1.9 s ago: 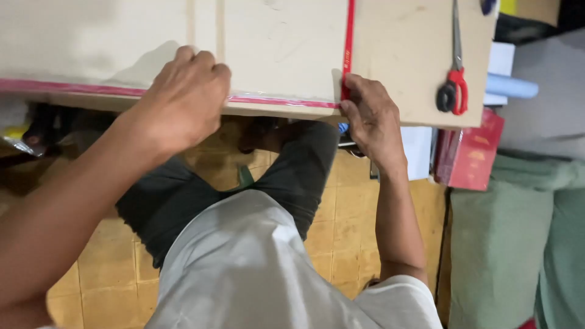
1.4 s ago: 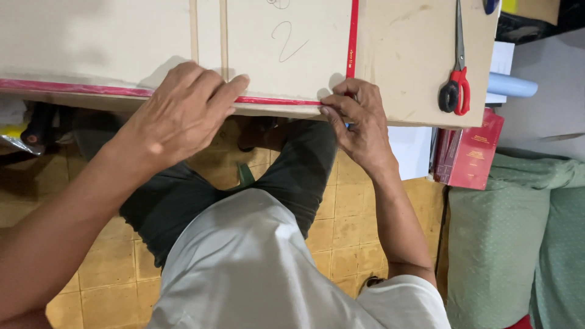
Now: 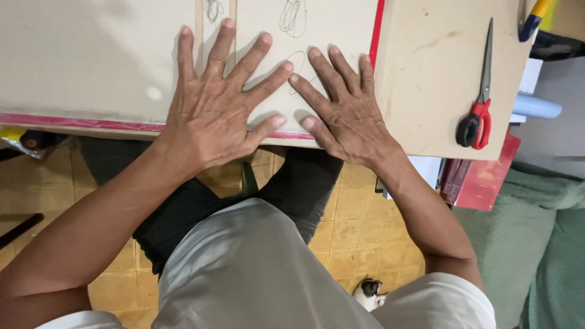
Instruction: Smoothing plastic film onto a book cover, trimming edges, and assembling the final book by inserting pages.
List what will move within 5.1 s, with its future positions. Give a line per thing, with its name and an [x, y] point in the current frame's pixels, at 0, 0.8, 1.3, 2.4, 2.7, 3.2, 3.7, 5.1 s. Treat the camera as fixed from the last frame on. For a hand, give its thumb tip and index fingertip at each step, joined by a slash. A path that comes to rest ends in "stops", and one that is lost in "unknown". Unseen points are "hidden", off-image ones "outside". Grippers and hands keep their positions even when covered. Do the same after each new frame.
left hand: [284, 121]/[291, 62] [295, 120]/[297, 60] [254, 147]/[249, 56] [247, 122]/[240, 48] [212, 117]/[189, 19] [128, 94]/[109, 29] [100, 105]/[79, 22] [30, 117]/outside
right hand: [303, 121]/[294, 77] [374, 113]/[365, 74] [366, 119]/[350, 83] [247, 118]/[254, 52] [245, 107]/[250, 48] [216, 99]/[204, 55] [147, 104]/[121, 50] [38, 110]/[40, 17]

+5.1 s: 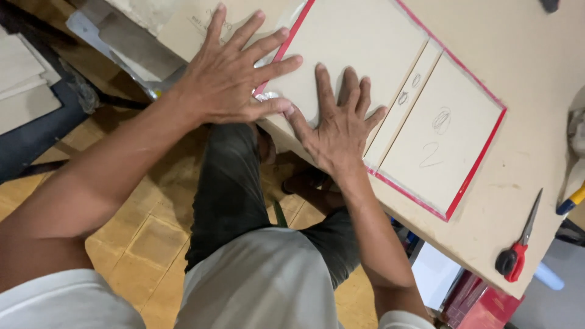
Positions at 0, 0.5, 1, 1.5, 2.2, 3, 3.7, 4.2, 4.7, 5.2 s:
red-edged cardboard book cover with plastic film: [402, 99] [402, 99] [402, 99] [402, 99] [402, 99] [402, 99] [390, 106] [377, 126] [432, 104] [430, 99]
left hand: [288, 111]/[302, 57] [347, 147]/[364, 91] [338, 134]/[358, 91] [368, 169]/[379, 102] [371, 154]/[382, 102] [393, 179]/[395, 101] [372, 93]/[343, 89] [342, 51]/[319, 42] [368, 163]/[359, 113] [385, 232]/[397, 157]
right hand: [288, 109]/[320, 65] [373, 158]/[395, 117] [344, 141]/[384, 109] [386, 174]/[416, 147] [373, 158]/[412, 133] [390, 176]/[399, 145] [512, 225]/[507, 201] [316, 201]/[309, 191] [456, 200]/[464, 203] [414, 212]/[444, 191]

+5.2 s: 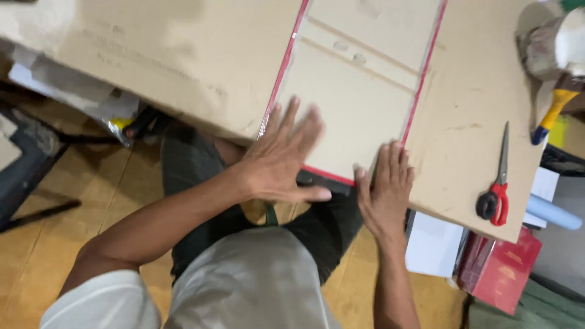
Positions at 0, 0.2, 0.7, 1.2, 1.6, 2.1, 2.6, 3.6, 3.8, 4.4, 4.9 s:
red-edged cardboard book cover with plastic film: [352, 59] [352, 59] [352, 59] [352, 59] [352, 59] [352, 59] [352, 59] [359, 94] [352, 110] stops
glue brush with yellow and blue handle: [560, 99] [560, 99] [560, 99] [560, 99] [560, 99] [560, 99] hidden hidden [569, 145] [443, 169] [307, 243]
left hand: [329, 198]/[323, 121] [314, 102]/[294, 43] [327, 83]/[305, 19] [350, 28]/outside outside outside [310, 110]/[303, 60] [322, 160]/[323, 154] [296, 103]/[301, 79] [302, 149]/[303, 121] [303, 148]/[306, 127]
right hand: [361, 173]/[386, 145] [402, 133]/[433, 122] [394, 96]/[435, 84] [422, 40]/[456, 37] [425, 18]/[452, 4] outside [396, 137]/[407, 109] unknown

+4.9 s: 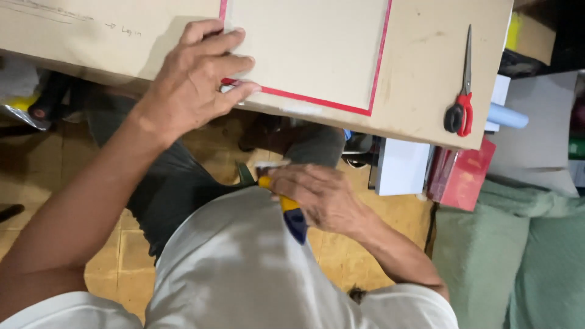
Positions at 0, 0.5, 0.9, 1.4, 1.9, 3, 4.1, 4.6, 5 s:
glue brush with yellow and blue handle: [282, 196] [273, 161] [245, 134] [187, 163] [329, 162] [419, 149] [153, 154] hidden hidden
left hand: [252, 92]/[251, 64] [233, 53]/[241, 48] [234, 59]/[239, 50] [232, 57]/[236, 50] [232, 70]/[232, 42] [228, 59]/[217, 45] [210, 45]/[223, 32] [277, 95]/[279, 95] [293, 97]/[301, 74]
right hand: [280, 198]/[271, 185] [281, 148]/[276, 146] [270, 146]/[256, 154] [248, 198]/[230, 192] [312, 186]/[314, 169] [368, 173]/[368, 171] [263, 196]/[234, 179] [520, 18]/[523, 16] unknown

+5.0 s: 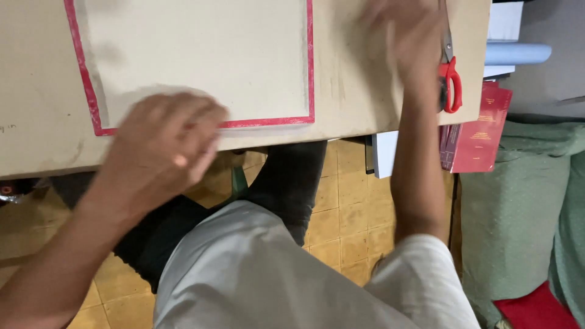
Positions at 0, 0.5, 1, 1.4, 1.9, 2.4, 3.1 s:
red-edged cardboard book cover with plastic film: [197, 46] [194, 62] [203, 22] [211, 10] [185, 20] [187, 42] [195, 14]
left hand: [217, 139]/[220, 108] [241, 126]/[257, 128] [258, 118]/[262, 117] [66, 113]/[69, 124] [68, 127]/[72, 134] [99, 130]/[88, 66] [200, 109]/[185, 26]

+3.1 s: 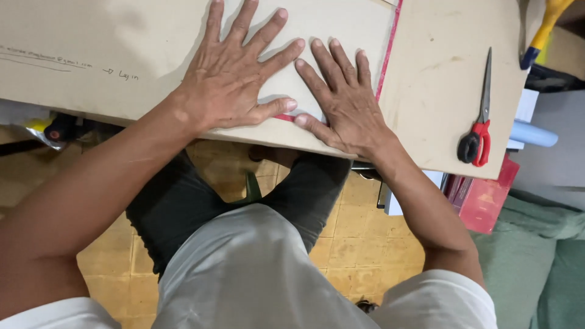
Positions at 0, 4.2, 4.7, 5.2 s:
red-edged cardboard book cover with plastic film: [320, 32] [311, 28] [315, 71] [315, 71]
glue brush with yellow and blue handle: [553, 14] [543, 28] [526, 75] [302, 241]
left hand: [295, 105]/[304, 39] [276, 75]/[277, 26] [276, 141]/[293, 68] [275, 118]/[285, 66]
right hand: [297, 117]/[300, 61] outside/[568, 3] [529, 80]/[506, 94] [314, 201]/[305, 187]

